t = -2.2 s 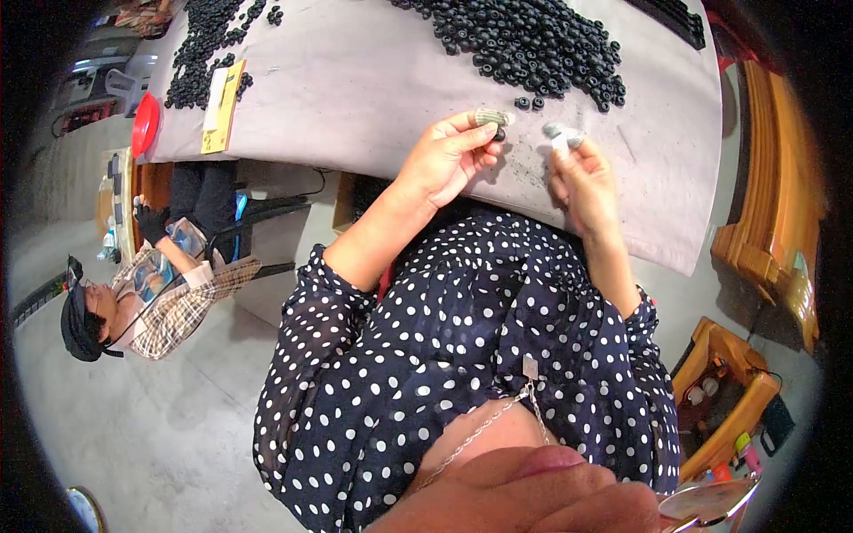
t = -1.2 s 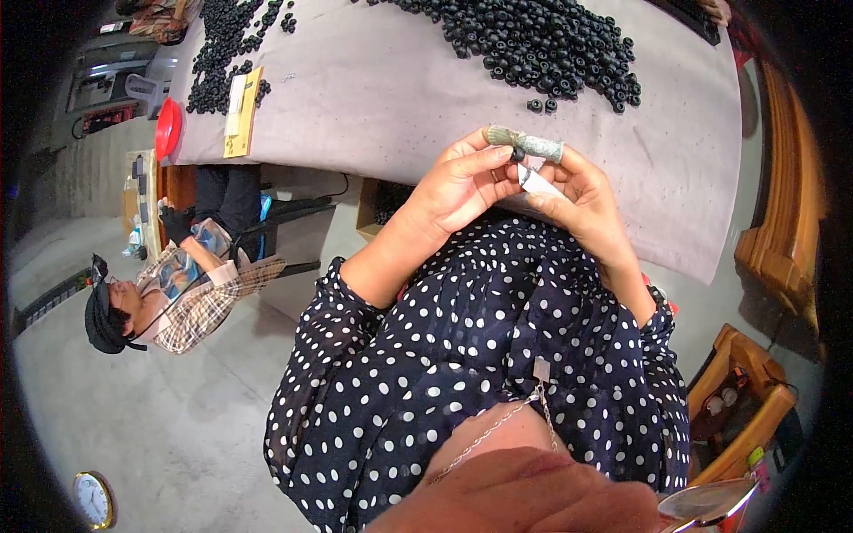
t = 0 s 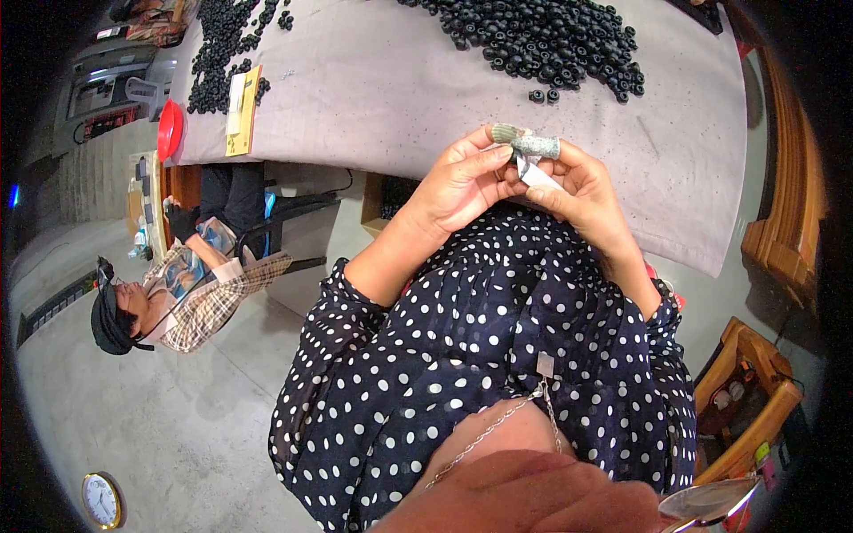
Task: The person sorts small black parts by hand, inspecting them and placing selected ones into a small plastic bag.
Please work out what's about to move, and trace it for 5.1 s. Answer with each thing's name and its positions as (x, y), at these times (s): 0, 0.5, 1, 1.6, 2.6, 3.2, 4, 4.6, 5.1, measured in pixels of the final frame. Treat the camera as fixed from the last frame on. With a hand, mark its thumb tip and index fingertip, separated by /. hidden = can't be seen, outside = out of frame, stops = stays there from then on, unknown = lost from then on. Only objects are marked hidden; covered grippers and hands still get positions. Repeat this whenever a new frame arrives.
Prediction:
small blade with white wrapped handle: (534, 175) (534, 177) (531, 178) (533, 179) (531, 175) (532, 177) (585, 139) (560, 154) (544, 169)
small black rubber grommet: (514, 155) (512, 156) (513, 160) (514, 158) (512, 155) (514, 160) (440, 102) stops
small black rubber grommet: (536, 96) (536, 96) (536, 96) (536, 96) (536, 96) (536, 96) (536, 96) (531, 128) (530, 147)
left hand: (503, 147)/(516, 135) (502, 149)/(517, 136) (502, 154)/(514, 141) (505, 152)/(515, 137) (500, 150)/(510, 141) (505, 152)/(520, 143) (530, 95)/(526, 86) (523, 130)/(530, 122) (523, 143)/(534, 125)
right hand: (532, 187)/(522, 150) (530, 189)/(520, 154) (531, 186)/(518, 157) (531, 190)/(519, 154) (531, 186)/(518, 153) (528, 186)/(519, 152) (581, 150)/(575, 125) (557, 164)/(553, 130) (545, 184)/(535, 147)

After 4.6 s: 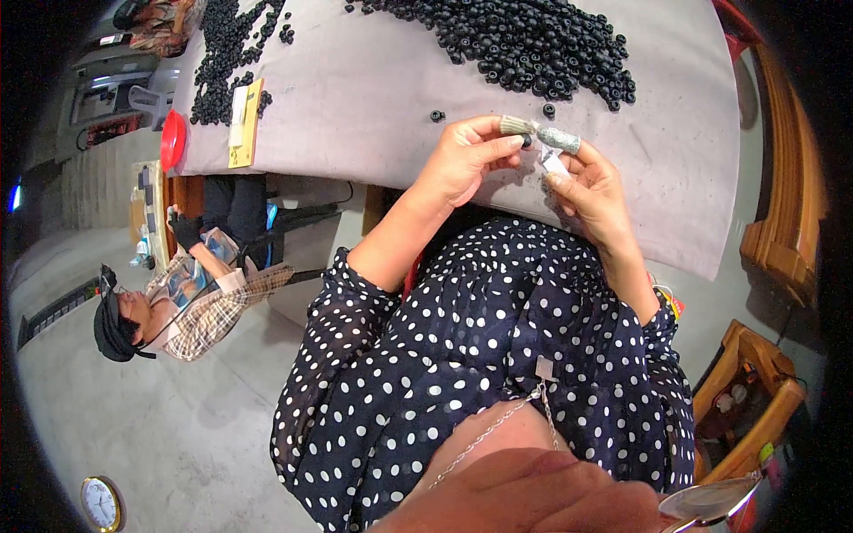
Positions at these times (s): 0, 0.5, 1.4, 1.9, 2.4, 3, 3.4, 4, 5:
small blade with white wrapped handle: (553, 164) (538, 180) (538, 184) (536, 190) (536, 189) (535, 192) (535, 192) (535, 192) (559, 167)
small black rubber grommet: (525, 140) (524, 159) (519, 164) (518, 169) (519, 173) (518, 172) (518, 173) (517, 173) (453, 136)
left hand: (518, 141)/(524, 133) (517, 155)/(527, 136) (506, 157)/(526, 149) (508, 163)/(523, 151) (512, 169)/(521, 158) (509, 166)/(524, 153) (509, 167)/(523, 154) (507, 168)/(525, 152) (446, 101)/(441, 89)
right hand: (551, 174)/(547, 140) (539, 194)/(529, 159) (537, 197)/(526, 160) (536, 206)/(524, 165) (537, 199)/(523, 166) (534, 206)/(523, 169) (535, 205)/(521, 168) (534, 207)/(522, 166) (554, 178)/(548, 154)

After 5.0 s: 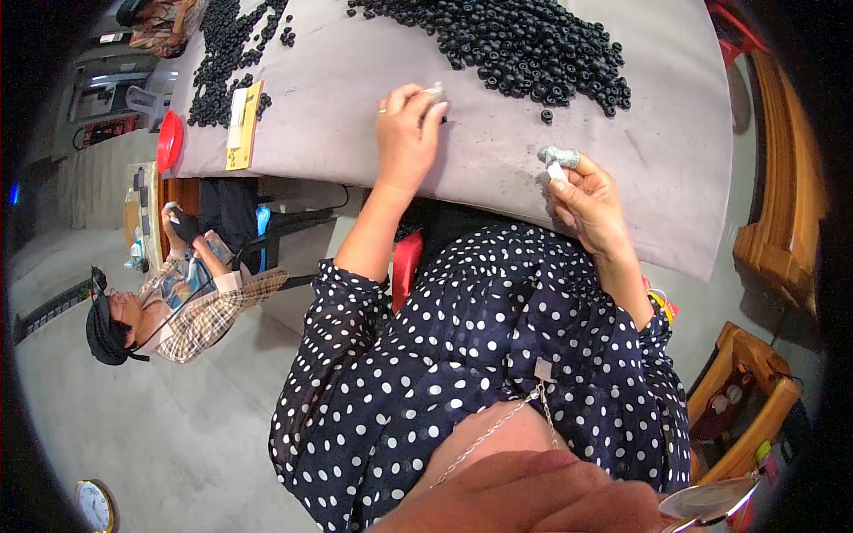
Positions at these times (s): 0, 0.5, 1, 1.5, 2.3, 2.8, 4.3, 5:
small blade with white wrapped handle: (556, 171) (575, 159) (554, 164) (544, 182) (539, 186) (540, 188) (542, 183) (542, 173)
small black rubber grommet: (454, 140) (426, 127) stops
small black rubber grommet: (546, 116) (537, 127) (527, 139) (523, 154) (525, 162) (524, 165) (524, 171) (419, 121)
left hand: (446, 106)/(441, 94) (553, 129)/(552, 119) (522, 131)/(528, 136) (509, 143)/(516, 145) (510, 153)/(517, 157) (512, 157)/(516, 160) (512, 162)/(516, 166) (416, 119)/(411, 111)
right hand: (551, 181)/(545, 158) (572, 168)/(569, 147) (552, 175)/(547, 152) (544, 193)/(538, 154) (537, 199)/(532, 163) (539, 201)/(530, 164) (541, 193)/(531, 168) (539, 184)/(533, 162)

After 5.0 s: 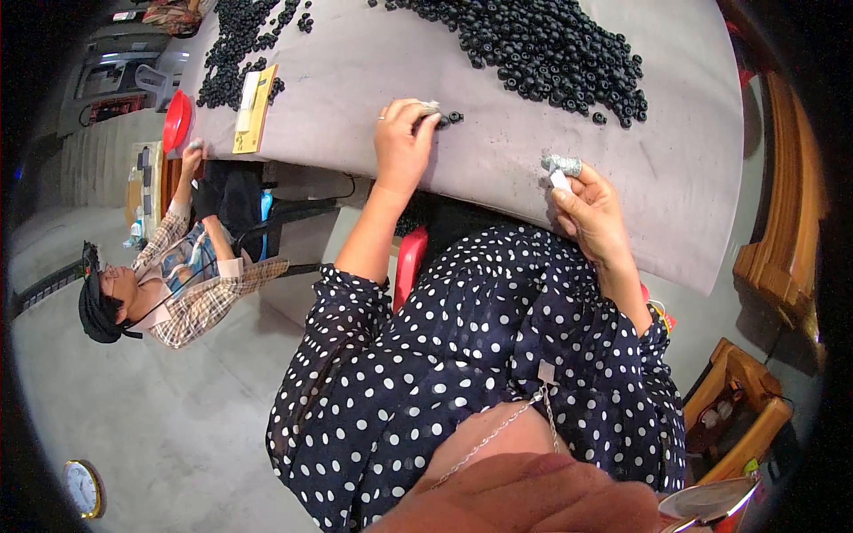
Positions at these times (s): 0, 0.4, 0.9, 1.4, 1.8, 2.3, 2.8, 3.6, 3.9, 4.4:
small blade with white wrapped handle: (558, 179) (568, 179) (570, 169) (574, 146) (569, 128) (563, 136) (563, 148) (551, 167) stops
small black rubber grommet: hidden hidden hidden hidden hidden hidden (527, 112) (537, 144) stops
left hand: (434, 114)/(429, 106) (515, 91)/(513, 83) (517, 92)/(516, 83) (520, 81)/(523, 71) (514, 85)/(519, 78) (515, 100)/(520, 94) (517, 111)/(526, 102) (520, 140)/(528, 133) stops
right hand: (555, 189)/(550, 167) (564, 190)/(557, 163) (569, 182)/(564, 150) (572, 156)/(565, 130) (565, 141)/(556, 124) (560, 148)/(552, 128) (563, 160)/(557, 127) (551, 177)/(545, 141) stops

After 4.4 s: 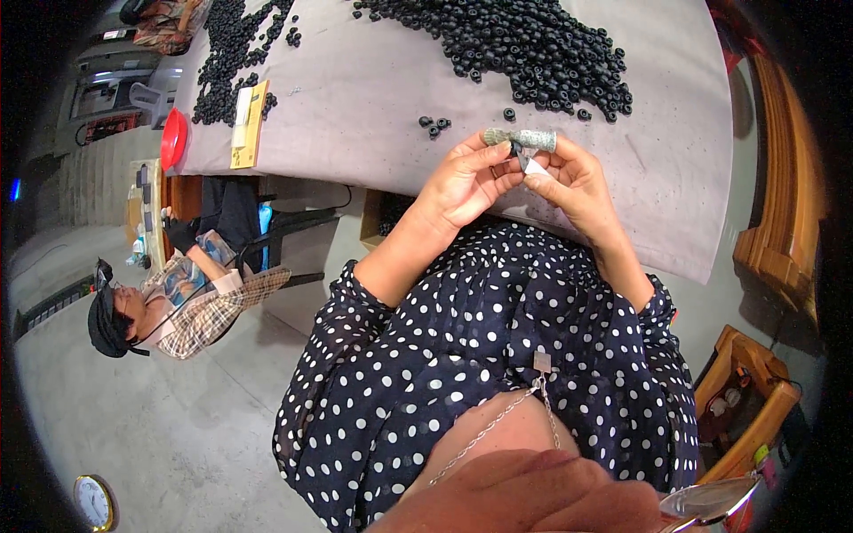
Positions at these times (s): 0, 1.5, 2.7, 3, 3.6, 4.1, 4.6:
small black rubber grommet: (514, 148) (513, 159) (427, 124) stops
small black rubber grommet: (509, 115) (509, 115) (510, 125) (518, 133) (522, 144) (526, 154) (522, 152)
left hand: (502, 145)/(506, 138) (500, 156)/(504, 149) (503, 125)/(508, 123) (504, 131)/(509, 130) (509, 140)/(513, 140) (513, 152)/(514, 149) (511, 148)/(511, 145)
right hand: (532, 176)/(522, 144) (528, 179)/(520, 153) (539, 163)/(536, 134) (529, 171)/(529, 137) (529, 173)/(527, 144) stops

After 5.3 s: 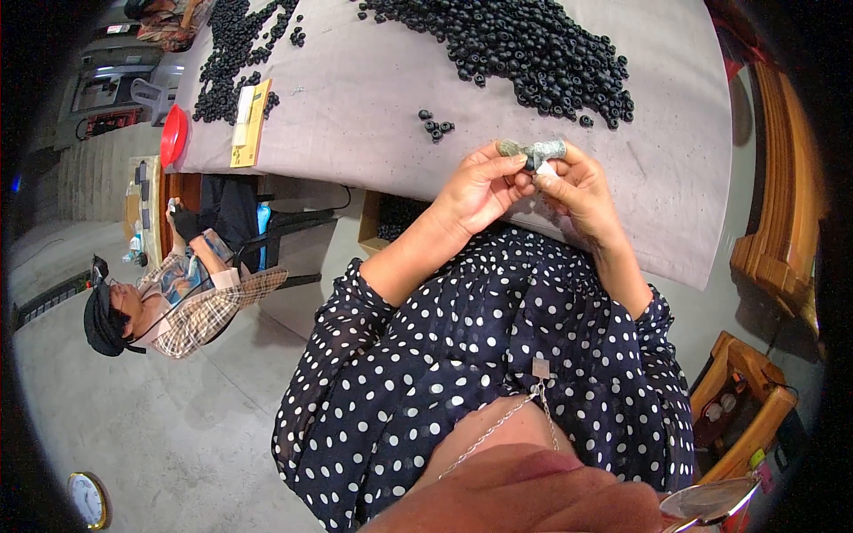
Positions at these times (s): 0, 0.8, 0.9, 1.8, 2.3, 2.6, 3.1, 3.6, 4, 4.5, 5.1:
small blade with white wrapped handle: (544, 169) (538, 173) (540, 171) (548, 160) (567, 156) (566, 155) (562, 156) (564, 157) (564, 157) (562, 158) (551, 173)
small black rubber grommet: (529, 161) (524, 157) (524, 159) (443, 128) (407, 118) stops
small black rubber grommet: hidden hidden hidden hidden hidden hidden hidden hidden hidden (533, 126) (531, 153)
left hand: (516, 157)/(516, 154) (513, 154)/(511, 152) (514, 156)/(513, 154) (484, 97)/(483, 82) (497, 106)/(494, 84) (514, 94)/(517, 82) (506, 110)/(510, 101) (497, 110)/(505, 99) (503, 109)/(510, 102) (522, 123)/(532, 120) (521, 146)/(538, 133)
right hand: (541, 181)/(533, 156) (536, 186)/(531, 156) (537, 182)/(531, 157) (544, 168)/(539, 147) (561, 165)/(557, 143) (561, 161)/(558, 141) (558, 163)/(554, 143) (557, 163)/(552, 145) (557, 166)/(552, 146) (556, 168)/(553, 150) (547, 178)/(542, 148)

